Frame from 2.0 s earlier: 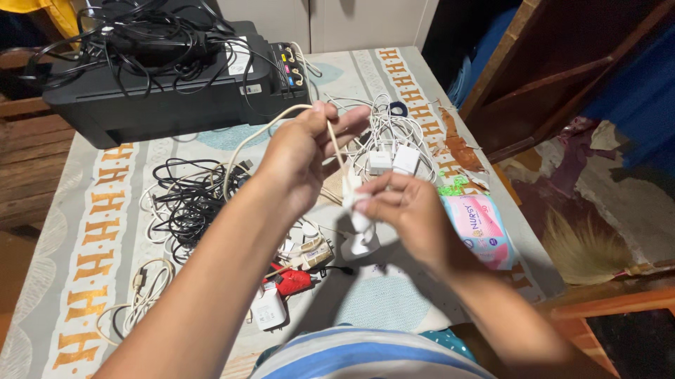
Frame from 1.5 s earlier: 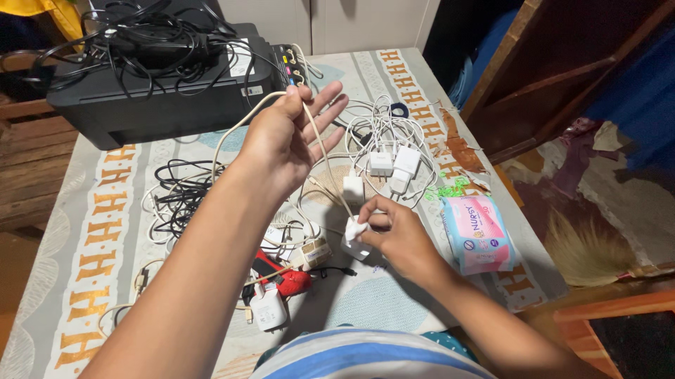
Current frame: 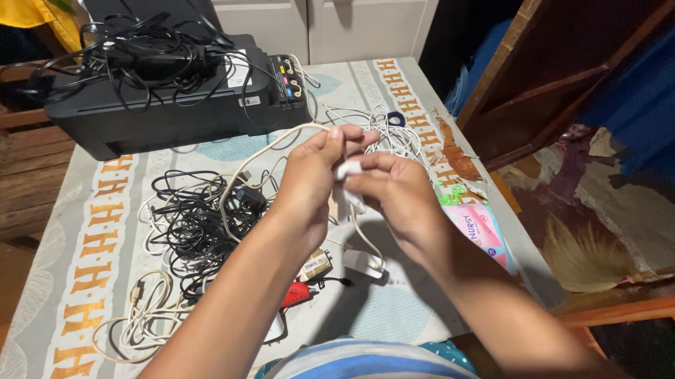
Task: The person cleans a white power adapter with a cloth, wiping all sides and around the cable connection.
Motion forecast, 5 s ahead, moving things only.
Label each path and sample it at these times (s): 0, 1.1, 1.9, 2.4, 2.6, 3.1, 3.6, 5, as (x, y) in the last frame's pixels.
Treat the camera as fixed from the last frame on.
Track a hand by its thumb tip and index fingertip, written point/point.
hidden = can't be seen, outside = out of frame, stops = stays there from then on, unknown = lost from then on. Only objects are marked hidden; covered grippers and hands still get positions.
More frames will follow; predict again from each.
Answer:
white cleaning wipe: (349, 177) (356, 192) (350, 190) (356, 191) (358, 190) (358, 196) (372, 202) (391, 211)
white power adapter with cream cable: (364, 263) (351, 292) (348, 291) (348, 292) (349, 291) (347, 296) (347, 296) (345, 290)
left hand: (335, 125)/(360, 133) (322, 121)/(340, 127) (333, 120)/(363, 136) (339, 131)/(353, 153) (334, 129)/(348, 151) (333, 138)/(359, 151) (361, 161)/(384, 172) (352, 149)/(381, 156)
right hand: (347, 179)/(343, 166) (348, 180)/(350, 166) (348, 182)/(357, 154) (354, 178)/(367, 140) (354, 179)/(370, 140) (359, 184)/(376, 144) (372, 190)/(391, 146) (390, 191)/(400, 155)

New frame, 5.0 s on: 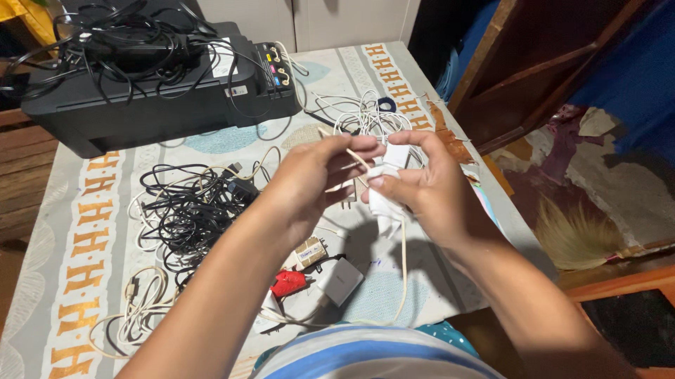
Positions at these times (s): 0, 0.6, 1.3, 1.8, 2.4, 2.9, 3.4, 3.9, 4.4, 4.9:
white cleaning wipe: (384, 200) (376, 180) (382, 189) (363, 195) (355, 180) (362, 199) (377, 210) (388, 215) (387, 196) (378, 210)
left hand: (343, 138)/(373, 145) (360, 146)/(388, 146) (354, 137)/(376, 128) (332, 137)/(351, 133) (337, 136)/(363, 130) (339, 134)/(358, 128) (322, 141)/(340, 155) (332, 162)/(347, 156) (369, 167)/(391, 168) (362, 166)/(369, 160)
right hand: (382, 180)/(392, 143) (378, 163)/(384, 126) (375, 174)/(386, 145) (356, 187)/(368, 160) (345, 168)/(354, 138) (358, 190)/(370, 161) (364, 201)/(384, 182) (380, 207)/(402, 193) (381, 183)/(401, 171) (365, 195)/(382, 180)

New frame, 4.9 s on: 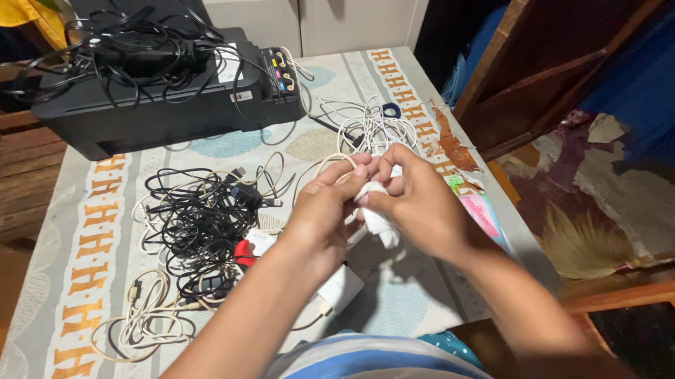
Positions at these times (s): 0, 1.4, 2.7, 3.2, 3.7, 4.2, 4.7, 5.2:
white cleaning wipe: (378, 214) (385, 205) (365, 153) (380, 223) (380, 209) (379, 196) hidden hidden
white power adapter with cream cable: (341, 288) (337, 285) (338, 287) (339, 289) (333, 295) (394, 189) (387, 120) (389, 136)
left hand: (362, 169)/(369, 163) (313, 152)/(331, 147) (382, 184)/(386, 204) (323, 192)/(328, 217) (301, 192)/(297, 194) (274, 132)/(279, 142) (332, 125)/(338, 120) (332, 140)/(318, 127)
right hand: (365, 198)/(382, 183) (374, 189)/(396, 164) (369, 161)/(374, 127) (370, 226)/(362, 213) (352, 305)/(328, 279) (390, 212)/(381, 177) (387, 137)/(400, 113) (390, 153)/(404, 135)

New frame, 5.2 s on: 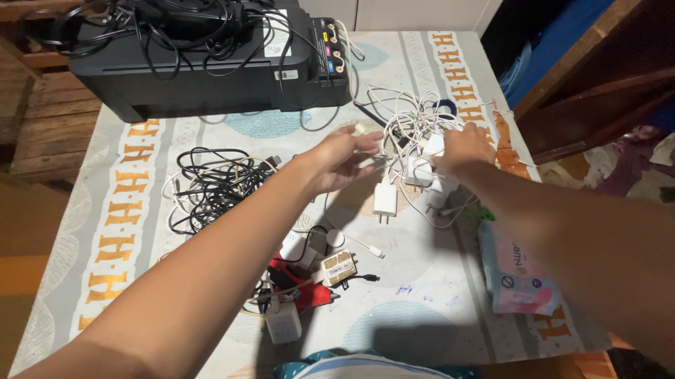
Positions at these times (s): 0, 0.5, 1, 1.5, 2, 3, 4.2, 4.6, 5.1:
white cleaning wipe: hidden hidden (310, 276) (336, 250) (321, 258) (370, 181) (499, 216) (424, 245) (392, 236)
white power adapter with cream cable: (435, 146) (435, 163) stops
white USB cable: (151, 312) (151, 312) (151, 312) (151, 312) (147, 330) (164, 280) (424, 293) (356, 300) (380, 301)
left hand: (370, 146)/(353, 126) (314, 181)/(317, 172) (294, 269)/(298, 267) (281, 273)/(276, 264) (162, 277)/(152, 272) (252, 154)/(239, 181) (391, 232)/(378, 260) (332, 230)/(361, 220) (379, 220)/(383, 207)
right hand: (430, 162)/(448, 143) (385, 193)/(380, 181) (304, 303)/(299, 288) (311, 259)/(316, 258) (306, 270)/(310, 266) (335, 190)/(328, 170) (522, 135)/(501, 164) (441, 200)/(415, 200) (414, 229)/(406, 215)

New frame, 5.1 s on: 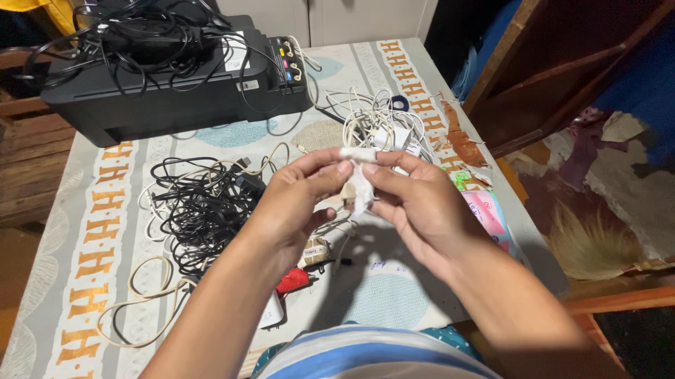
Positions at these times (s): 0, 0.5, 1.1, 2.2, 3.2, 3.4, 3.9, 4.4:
white cleaning wipe: (360, 181) (366, 181) (370, 182) (403, 170) (392, 177) (401, 164) (398, 163) (412, 150)
white USB cable: (346, 216) (350, 223) (352, 226) (368, 186) (365, 190) (356, 190) (365, 182) (380, 188)
left hand: (346, 167)/(351, 160) (360, 177)/(368, 158) (363, 166)/(371, 159) (358, 155)/(368, 146) (363, 151)/(372, 152) (358, 147)/(362, 153) (390, 198)/(373, 154) (394, 207)/(375, 155)
right hand: (376, 171)/(370, 164) (367, 181)/(384, 174) (367, 175)/(387, 167) (412, 157)/(415, 158) (401, 165)/(408, 171) (417, 157)/(422, 157) (413, 152)/(408, 154) (416, 145)/(409, 142)

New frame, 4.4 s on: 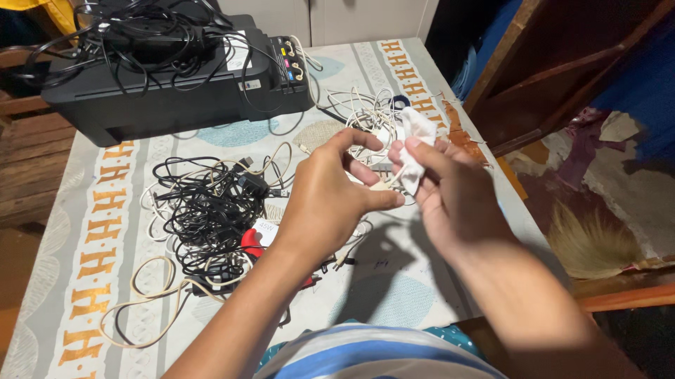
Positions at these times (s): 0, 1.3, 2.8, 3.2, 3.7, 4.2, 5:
white cleaning wipe: (415, 147) (413, 144) (396, 170) (390, 183) (383, 181) (374, 174) (375, 186)
white USB cable: (384, 185) (400, 201) (376, 217) (374, 216) (379, 224) (382, 222) (394, 226)
left hand: (397, 205)/(377, 152) (416, 204)/(416, 213) (359, 153)/(371, 163) (379, 152)/(397, 158) (369, 151)/(392, 152) (367, 141)/(392, 138) (346, 137)/(371, 136)
right hand: (418, 142)/(411, 140) (419, 139)/(406, 125) (397, 175)/(379, 166) (392, 174)/(386, 168) (384, 171)/(374, 166) (382, 165)/(378, 162) (383, 182)/(377, 178)

